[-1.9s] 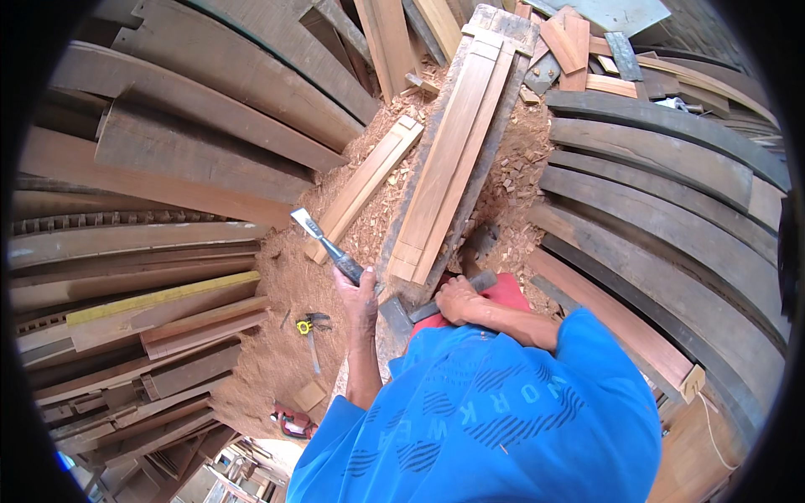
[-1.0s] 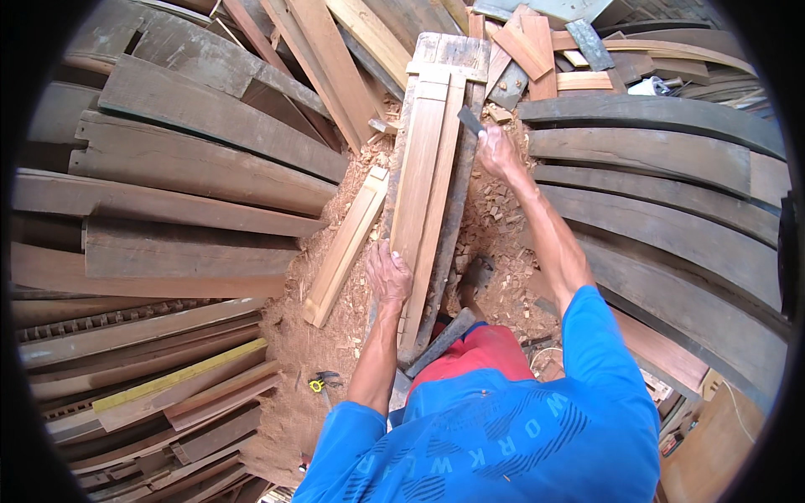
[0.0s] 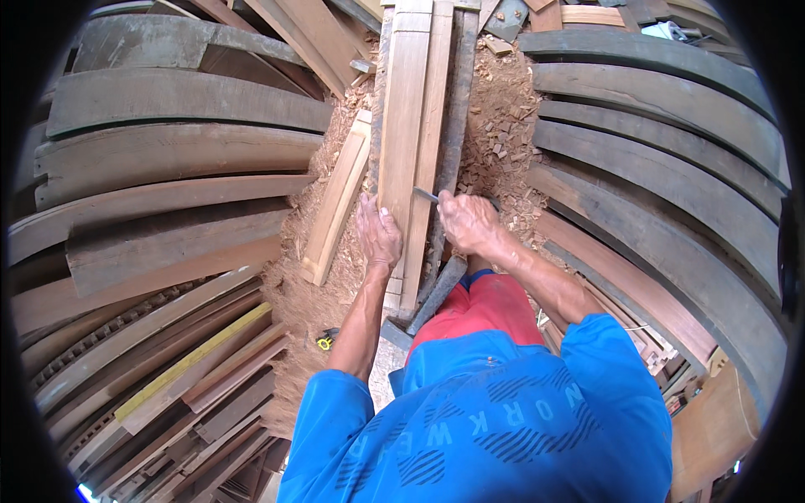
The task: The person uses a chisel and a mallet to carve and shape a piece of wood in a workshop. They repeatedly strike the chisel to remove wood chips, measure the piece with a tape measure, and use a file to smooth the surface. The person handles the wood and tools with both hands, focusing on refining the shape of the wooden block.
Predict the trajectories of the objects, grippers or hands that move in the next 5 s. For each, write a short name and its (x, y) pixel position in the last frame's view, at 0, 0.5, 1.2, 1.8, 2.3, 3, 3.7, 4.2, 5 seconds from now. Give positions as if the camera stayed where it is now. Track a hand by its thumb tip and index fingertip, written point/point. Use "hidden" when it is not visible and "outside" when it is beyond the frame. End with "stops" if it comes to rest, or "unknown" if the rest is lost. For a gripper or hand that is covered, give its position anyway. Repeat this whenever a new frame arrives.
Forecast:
steel chisel with dark handle: (453, 205) (444, 246) (446, 254) (439, 281) (452, 184) (437, 285) (439, 325) (503, 299) (494, 286)
long pale wooden piece with stepped edges: (410, 151) (408, 155) (406, 168) (404, 164) (405, 172) (404, 184) (405, 162) (395, 162) (404, 171)
left hand: (385, 211)/(370, 196) (376, 209)/(363, 192) (370, 201)/(361, 186) (368, 198)/(359, 183) (373, 198)/(363, 184) (365, 197)/(358, 183) (374, 251)/(348, 235) (410, 282)/(371, 236) (406, 274)/(365, 245)
right hand: (448, 207)/(455, 204) (443, 244)/(446, 239) (439, 261)/(445, 256) (437, 279)/(441, 274) (449, 194)/(450, 188) (434, 284)/(436, 278) (435, 326)/(440, 326) (493, 299)/(498, 295) (489, 277)/(487, 267)

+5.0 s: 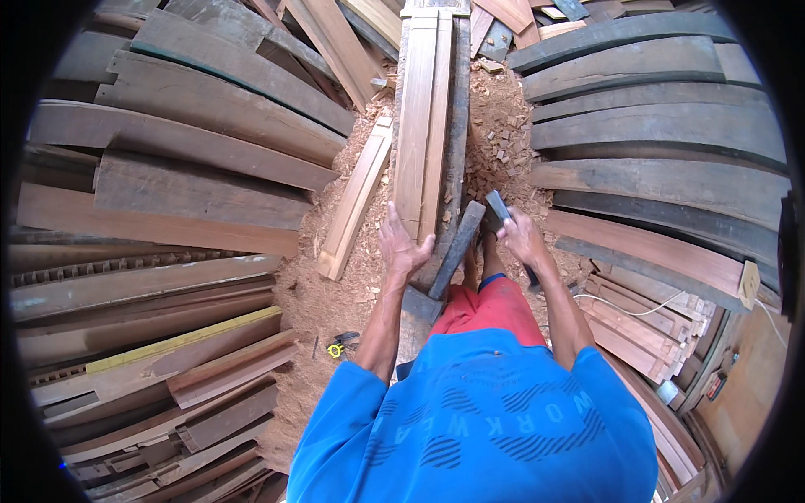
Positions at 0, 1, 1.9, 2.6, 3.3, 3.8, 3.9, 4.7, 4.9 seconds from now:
steel chisel with dark handle: (513, 234) (458, 181) (469, 184) (466, 47) (455, 216) (456, 280) (477, 270) (503, 283) (509, 271)
left hand: (426, 236)/(387, 202) (401, 220)/(392, 204) (404, 223)/(387, 209) (410, 235)/(393, 217) (402, 221)/(394, 207) (408, 217)/(384, 200) (421, 225)/(383, 201) (421, 242)/(385, 199) (423, 246)/(384, 204)
right hand: (506, 222)/(504, 217) (454, 191)/(458, 188) (467, 194)/(464, 186) (462, 49)/(468, 55) (451, 218)/(456, 217) (451, 282)/(457, 280) (468, 272)/(475, 271) (497, 281)/(501, 279) (505, 267)/(507, 263)

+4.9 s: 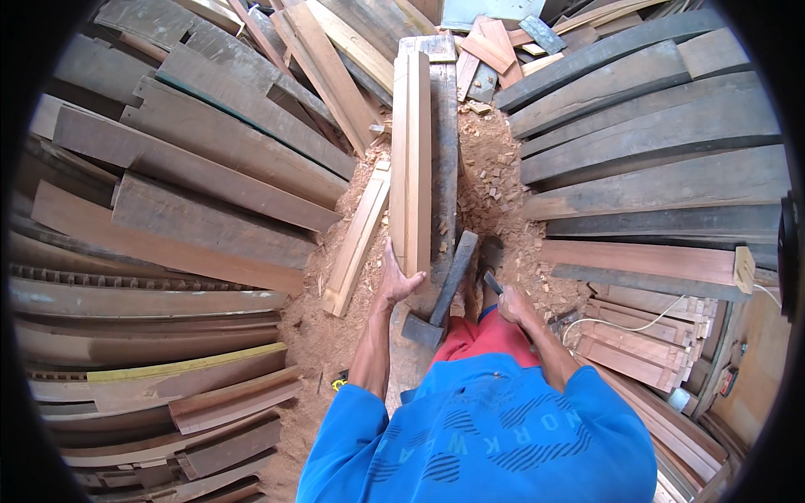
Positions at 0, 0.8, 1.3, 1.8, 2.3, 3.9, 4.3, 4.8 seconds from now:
steel chisel with dark handle: (506, 297) (472, 140) (458, 158) (445, 243) (492, 274) (491, 310) (508, 316) (534, 311)
dark wooden mallet: (444, 301) (444, 301) (444, 301) (444, 301) (444, 301) (523, 335) (525, 324) (544, 348)
long pale wooden piece with stepped edges: (410, 166) (419, 186) (417, 185) (420, 187) (416, 181) (415, 195) (415, 195) (409, 193)
left hand: (422, 277)/(385, 239) (397, 217)/(388, 214) (398, 225)/(384, 216) (397, 220)/(385, 213) (422, 228)/(391, 200) (515, 331)/(528, 304) (491, 312)/(496, 266) (403, 266)/(377, 247)
right hand: (501, 293)/(503, 290) (469, 137)/(472, 144) (459, 154)/(463, 156) (441, 252)/(445, 247) (486, 274)/(491, 274) (495, 309)/(486, 301) (492, 299)/(488, 294) (524, 302)/(525, 303)

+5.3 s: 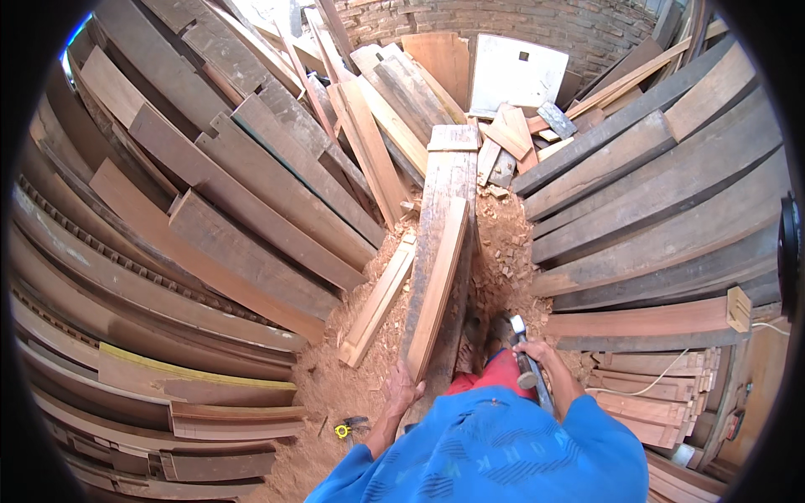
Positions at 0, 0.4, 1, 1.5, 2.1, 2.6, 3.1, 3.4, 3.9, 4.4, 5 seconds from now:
steel chisel with dark handle: (522, 350) (522, 348) (540, 350) (552, 312) (520, 258) (483, 212) (471, 150) (473, 168) (467, 182) (463, 181) (453, 207)
dark wooden mallet: (540, 384) (540, 375) (553, 370) (559, 343) (513, 276) (497, 252) (504, 211) (500, 221) (609, 160) (514, 152) (488, 192)
long pale wooden piece with stepped edges: (438, 289) (437, 299) (437, 279) (427, 260) (430, 229) (449, 201) stops
left hand: (422, 381)/(399, 359) (432, 322)/(400, 298) (456, 239)/(430, 216) (445, 232)/(421, 215) (455, 226)/(428, 206) (491, 222)/(501, 206) (490, 156)/(483, 153) (492, 173)/(487, 169) (486, 184)/(484, 181) (478, 183)/(482, 176) (474, 210)/(475, 197)
right hand: (513, 347)/(514, 352) (513, 347)/(514, 350) (533, 347)/(534, 350) (550, 303)/(550, 305) (522, 233)/(519, 239) (494, 200)/(493, 205) (472, 213)/(481, 207) (472, 222)/(480, 213) (557, 139)/(565, 141) (505, 187)/(519, 182) (495, 218)/(505, 215)

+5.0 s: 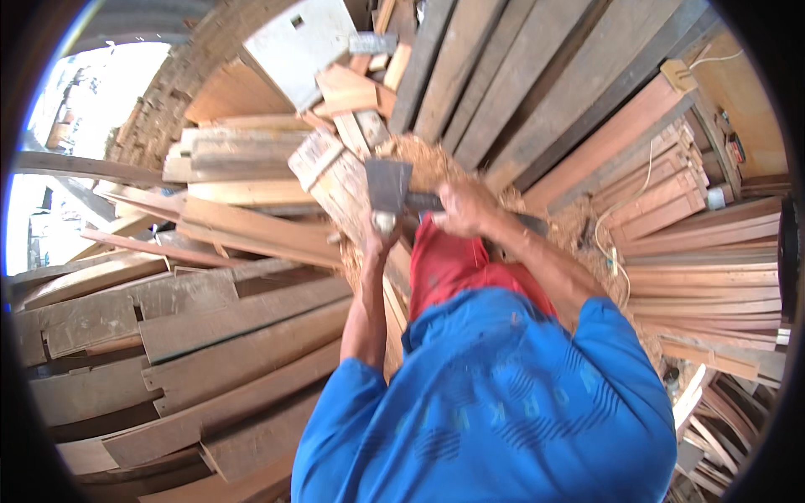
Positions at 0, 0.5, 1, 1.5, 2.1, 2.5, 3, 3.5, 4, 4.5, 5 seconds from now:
steel chisel with dark handle: (384, 224) (368, 183) (371, 191) (365, 203) (400, 192) (382, 196) (365, 215) (369, 218) (372, 224) (375, 228) (371, 233)
dark wooden mallet: (410, 196) (529, 99) (556, 87) (414, 90) (411, 141) (495, 72) (429, 73) (385, 135) (380, 156) (378, 180) (381, 196)
left hand: (402, 207)/(392, 195) (387, 166)/(380, 164) (391, 176)/(385, 171) (385, 191)/(378, 179) (415, 191)/(405, 175) (397, 182)/(389, 173) (384, 198)/(378, 185) (386, 203)/(377, 191) (388, 210)/(379, 195) (388, 215)/(382, 214) (386, 223)/(380, 214)
right hand: (440, 213)/(443, 198) (471, 144)/(479, 137) (472, 121)/(479, 123) (417, 150)/(419, 129) (413, 184)/(417, 169) (426, 110)/(432, 111) (404, 132)/(413, 117) (397, 187)/(403, 165) (402, 199)/(409, 178) (401, 219)/(403, 198) (405, 224)/(404, 202)

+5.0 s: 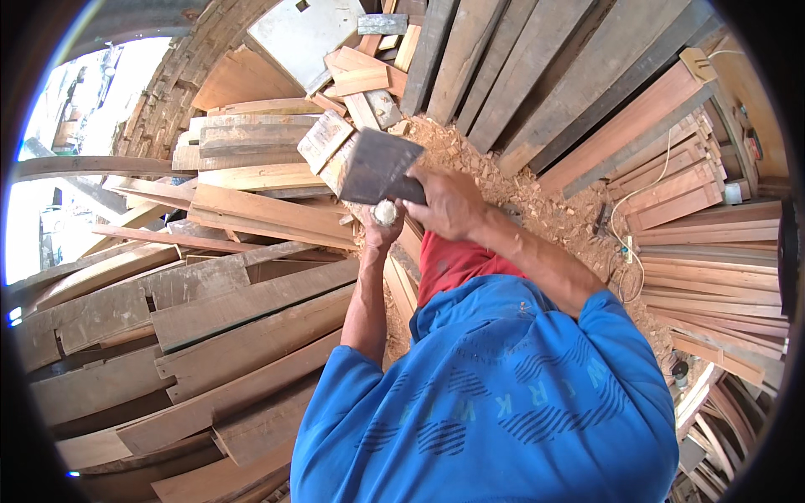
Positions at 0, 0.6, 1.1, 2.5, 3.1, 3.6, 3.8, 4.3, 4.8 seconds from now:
steel chisel with dark handle: (385, 214) (404, 157) (394, 162) (378, 169) (382, 193) (378, 206) (373, 191) (382, 203) (404, 212)
dark wooden mallet: (394, 177) (439, 182) (480, 179) (478, 92) (405, 168) (399, 178) (386, 146) (389, 166) (402, 183)
left hand: (401, 204)/(395, 194) (418, 154)/(417, 144) (415, 154)/(414, 145) (398, 158)/(398, 153) (403, 172)/(401, 156) (398, 187)/(393, 178) (393, 187)/(387, 173) (401, 200)/(397, 189) (426, 203)/(423, 196)
right hand: (418, 207)/(418, 185) (419, 226)/(424, 217) (451, 218)/(460, 222) (447, 137)/(452, 118) (425, 181)/(425, 159) (423, 193)/(423, 171) (407, 186)/(408, 159) (413, 198)/(412, 178) (426, 213)/(425, 194)

